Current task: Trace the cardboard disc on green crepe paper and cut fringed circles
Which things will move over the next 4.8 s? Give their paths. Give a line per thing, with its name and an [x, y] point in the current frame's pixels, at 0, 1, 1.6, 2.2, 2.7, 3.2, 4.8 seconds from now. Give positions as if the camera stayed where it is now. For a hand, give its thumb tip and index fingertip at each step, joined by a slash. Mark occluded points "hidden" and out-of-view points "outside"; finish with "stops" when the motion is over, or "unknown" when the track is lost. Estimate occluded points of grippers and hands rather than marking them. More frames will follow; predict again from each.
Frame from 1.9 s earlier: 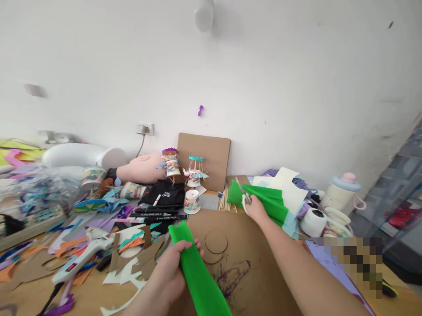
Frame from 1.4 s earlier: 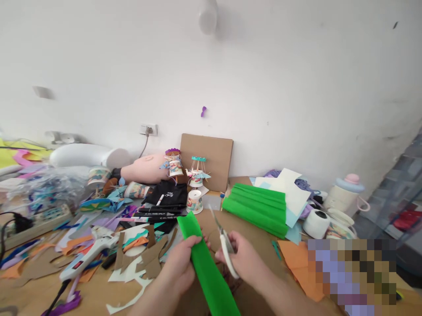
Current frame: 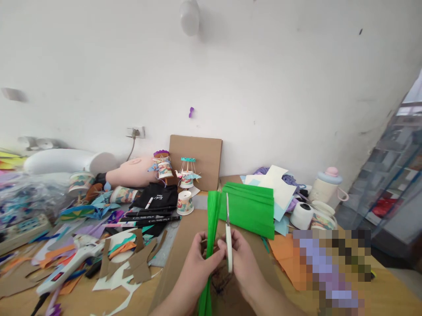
green crepe paper strip: [211, 241] [219, 261] [231, 257] [219, 259] [212, 257] stops
white-handled scissors: [228, 232] [235, 225] [241, 224] [230, 232] [231, 247] [227, 227] [222, 228]
cardboard disc: hidden hidden [201, 253] [218, 276] [217, 290] [217, 289] [217, 285]
black marker pen: [149, 219] [149, 219] [149, 219] [149, 219] [149, 219] [149, 219] [200, 214]
left hand: [227, 245]/[215, 240] [204, 237]/[199, 239] [202, 266]/[210, 244] [220, 297]/[230, 271] outside/[224, 284] [215, 311]/[224, 282] [188, 212]/[185, 219]
right hand: [216, 240]/[221, 239] [231, 238]/[235, 234] [237, 236]/[240, 232] [232, 247]/[232, 239] [228, 260]/[228, 258] [234, 237]/[230, 234] [221, 234]/[217, 224]

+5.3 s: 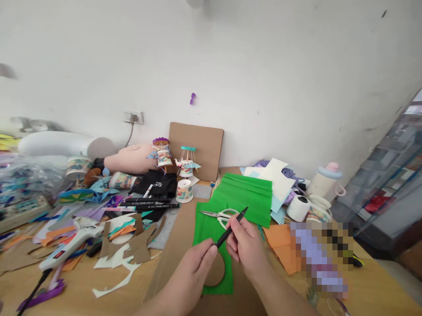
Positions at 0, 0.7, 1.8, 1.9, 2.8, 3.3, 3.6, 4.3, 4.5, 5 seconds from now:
cardboard disc: [214, 270] [214, 270] [214, 270] [214, 270] [214, 270] [212, 268] [179, 238] [175, 237] stops
black marker pen: [231, 228] hidden [229, 227] [227, 224] [237, 235] [233, 246] [234, 244] [232, 244] [232, 244] [221, 232]
black marker cap: [220, 241] [213, 248] [220, 245] [217, 241] [235, 247] [238, 256] [239, 253] [238, 253] [237, 254] [234, 220]
left hand: [219, 244]/[212, 262] [216, 248]/[204, 271] [222, 246]/[220, 267] [219, 243]/[217, 263] [204, 243]/[210, 253] [209, 284]/[211, 252] [187, 251]/[188, 234] [195, 297]/[220, 281] [201, 296]/[220, 282] outside/[223, 266]

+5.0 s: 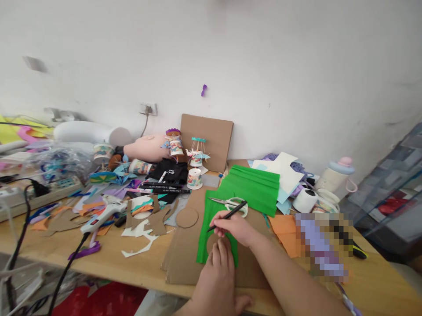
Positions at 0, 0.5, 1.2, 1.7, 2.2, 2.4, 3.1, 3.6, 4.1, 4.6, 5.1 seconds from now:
black marker pen: [228, 215] [213, 223] [221, 214] [215, 221] [217, 220] [218, 218] [233, 213] [229, 217] [231, 217] [243, 225] [245, 226]
black marker cap: [241, 205] [216, 208] [229, 201] [219, 206] [221, 206] [222, 206] [243, 204] [237, 207] [241, 208] [252, 218] [256, 220]
left hand: [251, 301]/[229, 245] [252, 292]/[229, 246] [253, 294]/[229, 246] [253, 291]/[229, 247] [252, 292]/[229, 246] [251, 291]/[229, 246] [234, 273]/[229, 252] [232, 273]/[231, 245] [233, 274]/[231, 246] [224, 265]/[227, 256] [215, 255]/[225, 259]
right hand: [215, 220]/[214, 225] [210, 242]/[209, 241] [215, 227]/[215, 227] [210, 241]/[210, 239] [211, 238]/[212, 236] [210, 236]/[212, 235] [224, 222]/[226, 223] [218, 226]/[220, 227] [221, 224]/[223, 226] [233, 231]/[235, 233] [232, 230]/[235, 234]

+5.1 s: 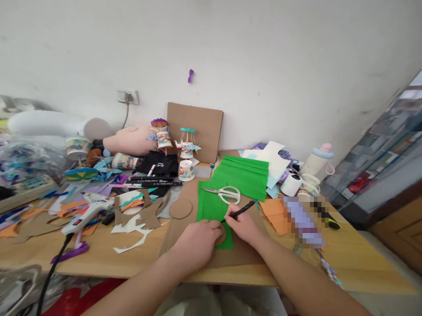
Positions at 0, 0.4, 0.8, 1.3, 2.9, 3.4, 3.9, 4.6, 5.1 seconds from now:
black marker pen: [239, 212] [243, 210] [233, 209] [241, 216] [223, 243] [233, 237] [230, 232] [232, 242] [232, 238]
black marker cap: [249, 205] [255, 204] [243, 202] [248, 206] [234, 246] [249, 233] [244, 227] [248, 244] [246, 236]
left hand: [212, 241]/[221, 243] [213, 243]/[222, 245] [213, 249]/[227, 236] [212, 248]/[225, 239] unknown
right hand: [226, 217]/[229, 220] [229, 216]/[232, 219] [222, 215]/[224, 217] [230, 221]/[233, 224] [208, 241]/[209, 246] [216, 238]/[218, 244] [213, 236]/[216, 241] [211, 236]/[213, 240] [214, 242]/[217, 243]

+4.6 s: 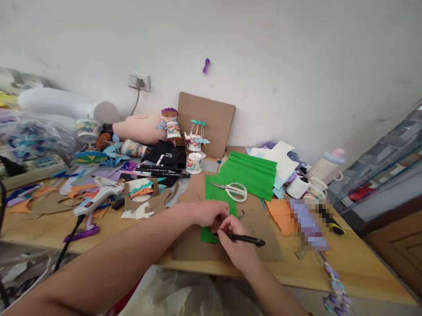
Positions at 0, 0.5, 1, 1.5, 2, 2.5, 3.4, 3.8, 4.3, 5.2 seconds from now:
black marker pen: [240, 238] [240, 235] [253, 232] [256, 231] [256, 241] [252, 243] [244, 265] [255, 233] [256, 231] [252, 233]
black marker cap: [256, 241] [253, 234] [267, 229] [272, 229] [271, 248] [270, 246] [253, 282] [276, 233] [272, 228] [270, 229]
left hand: [218, 228]/[222, 230] [219, 228]/[220, 229] [219, 231]/[225, 230] [222, 234]/[226, 230] [224, 234]/[224, 230] [225, 233]/[226, 231] stops
right hand: [219, 231]/[221, 235] [221, 236]/[224, 237] [234, 235]/[237, 238] [236, 234]/[241, 238] [238, 231]/[243, 237] [229, 239]/[233, 245] [231, 244]/[233, 250] [234, 232]/[235, 234] [237, 231]/[241, 238] [236, 230]/[239, 237]

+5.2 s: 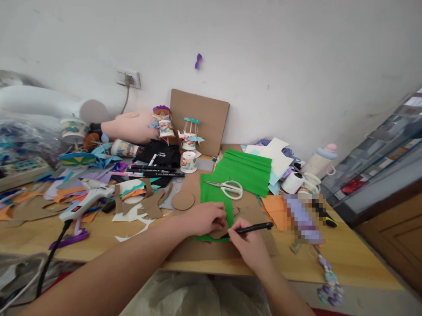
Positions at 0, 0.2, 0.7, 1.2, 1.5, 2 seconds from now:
black marker pen: [248, 230] [243, 232] [247, 233] [248, 230] [269, 232] [251, 265]
black marker cap: [265, 226] [258, 229] [265, 233] [263, 226] [286, 246] [257, 293]
left hand: [220, 228]/[221, 229] [221, 228]/[221, 230] [220, 229]/[221, 229] [220, 229]/[221, 229] [218, 230]/[223, 230] [216, 242]/[221, 231]
right hand: [232, 228]/[235, 235] [224, 234]/[227, 240] [229, 228]/[231, 236] [229, 230]/[235, 238] [250, 218]/[245, 221] [238, 245]/[230, 244]

